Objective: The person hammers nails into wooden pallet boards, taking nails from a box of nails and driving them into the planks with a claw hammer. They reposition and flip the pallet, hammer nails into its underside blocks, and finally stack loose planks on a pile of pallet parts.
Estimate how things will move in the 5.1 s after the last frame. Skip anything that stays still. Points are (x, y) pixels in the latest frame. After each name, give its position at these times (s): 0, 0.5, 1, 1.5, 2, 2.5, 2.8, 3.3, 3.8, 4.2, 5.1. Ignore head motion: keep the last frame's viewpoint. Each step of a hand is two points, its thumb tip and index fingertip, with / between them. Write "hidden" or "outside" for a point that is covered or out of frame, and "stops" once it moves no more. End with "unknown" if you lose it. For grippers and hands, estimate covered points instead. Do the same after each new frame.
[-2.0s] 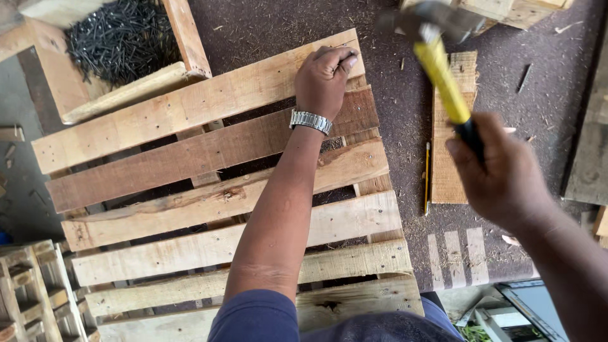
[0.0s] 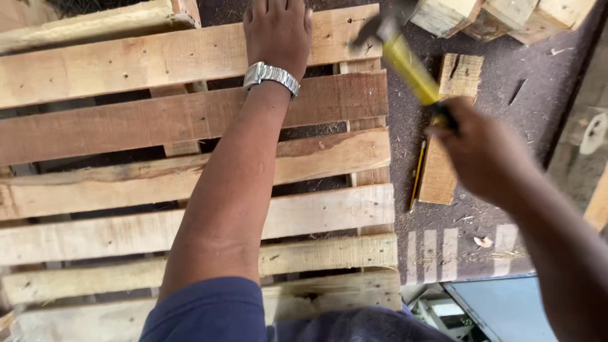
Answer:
yellow and black claw hammer: (410, 68) (513, 139) (415, 71) (497, 50) (403, 39) (441, 157) (464, 228) stops
slatted wooden pallet: (195, 181) (195, 181) (195, 181) (195, 181) (195, 181) (213, 188) (211, 176) (200, 180) (198, 174) (196, 180) (169, 303)
right hand: (437, 126)/(442, 119) (452, 117)/(454, 117) (435, 118)/(446, 118) (423, 93)/(439, 72) (430, 90)/(457, 57) unknown

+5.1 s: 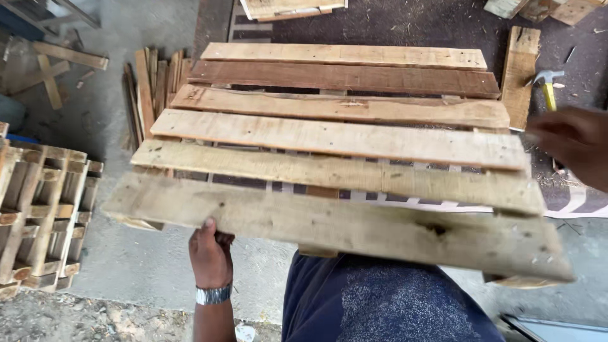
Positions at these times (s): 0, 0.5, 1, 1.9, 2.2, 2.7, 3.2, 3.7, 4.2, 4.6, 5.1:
yellow and black claw hammer: (551, 103) (551, 103) (551, 103) (475, 88) (451, 83) (366, 104) (396, 81) (376, 103) (377, 112) (441, 135) (518, 162)
left hand: (208, 218)/(213, 236) (223, 239)/(231, 232) (220, 243)/(227, 240) (245, 204)/(254, 206) (245, 203)/(256, 204) (248, 210)/(259, 215) (247, 208)/(258, 211) (245, 207)/(256, 217) (243, 200)/(256, 205) (245, 201)/(256, 207) (242, 200)/(251, 202)
right hand: (510, 147)/(510, 139) (351, 112)/(354, 103) (457, 61)/(453, 60) unknown

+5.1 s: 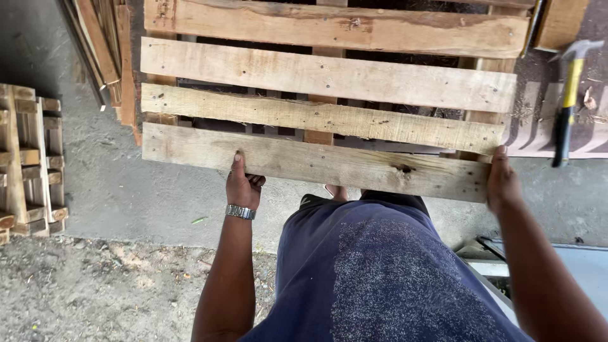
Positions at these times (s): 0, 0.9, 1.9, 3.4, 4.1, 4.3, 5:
yellow and black claw hammer: (569, 97) hidden (424, 148) hidden outside outside outside
slatted wooden pallet: (328, 55) (325, 73) (327, 69) outside outside outside outside
left hand: (236, 151)/(246, 152) (234, 154)/(247, 157) (235, 155)/(249, 154) outside outside outside outside
right hand: (505, 139)/(496, 146) (537, 120)/(544, 122) (440, 173)/(449, 171) (582, 124)/outside outside outside outside

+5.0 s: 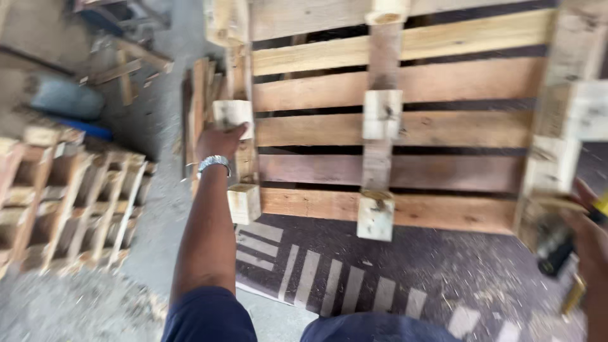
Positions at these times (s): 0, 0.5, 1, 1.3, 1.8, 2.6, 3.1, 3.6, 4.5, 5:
yellow and black claw hammer: (591, 217) (589, 340) outside outside outside outside outside outside (607, 224) outside
slatted wooden pallet: (382, 109) (368, 208) (356, 237) (361, 234) stops
left hand: (245, 130)/(219, 138) (222, 192)/(186, 182) (234, 213)/(212, 202) (325, 221)/(327, 214) (363, 210)/(366, 209) (362, 213)/(367, 216) (362, 214)/(366, 218) (360, 215)/(365, 217) (374, 205)/(374, 209) (368, 207)/(370, 212)
right hand: (562, 211)/(573, 186) outside outside outside outside outside outside outside outside outside

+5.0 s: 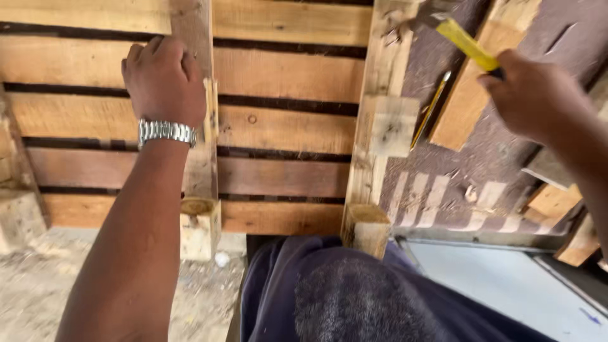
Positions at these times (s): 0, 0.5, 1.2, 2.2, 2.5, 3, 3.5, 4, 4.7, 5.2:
yellow and black claw hammer: (467, 46) (424, 210) (438, 220) (397, 216) (409, 200) (429, 205) (438, 80) (473, 62) (493, 61) (562, 79)
left hand: (180, 60)/(185, 67) (156, 64)/(168, 69) (153, 53)/(160, 55) (151, 62)/(162, 68) (150, 70)/(163, 72) (161, 69)/(174, 74) (174, 61)/(183, 66) (181, 51)/(187, 67) (180, 53)/(183, 67) (188, 54)/(189, 58)
right hand: (481, 88)/(493, 90) (432, 233)/(434, 242) (414, 234)/(417, 235) (412, 232)/(416, 230) (411, 212)/(414, 214) (442, 216)/(438, 218) (482, 96)/(476, 87) (521, 75)/(530, 75) (510, 84)/(517, 91) (500, 108)/(506, 101)

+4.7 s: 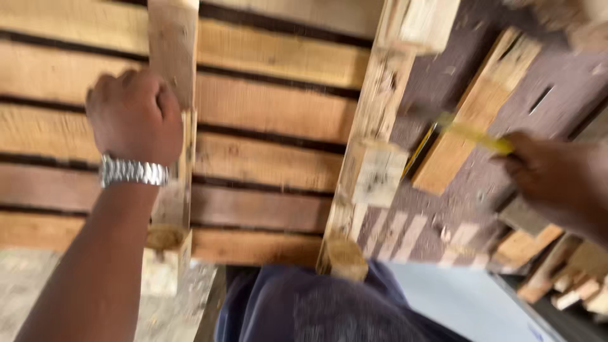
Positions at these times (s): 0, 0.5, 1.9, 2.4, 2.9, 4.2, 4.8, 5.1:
yellow and black claw hammer: (475, 136) (535, 159) (262, 98) (252, 77) (276, 63) (227, 77) (283, 77) (275, 127)
left hand: (154, 89)/(158, 104) (163, 93)/(164, 98) (177, 133)/(146, 112) (184, 135)/(144, 116) (180, 131)/(140, 114) (180, 132)/(141, 112) (179, 134)/(136, 113) (182, 136)/(141, 118)
right hand: (488, 163)/(494, 168) (477, 175)/(483, 168) (281, 142)/(282, 150) (239, 124)/(241, 138) (278, 116)/(279, 127) (245, 104)/(267, 101) (296, 134)/(304, 142) (262, 113)/(248, 126)

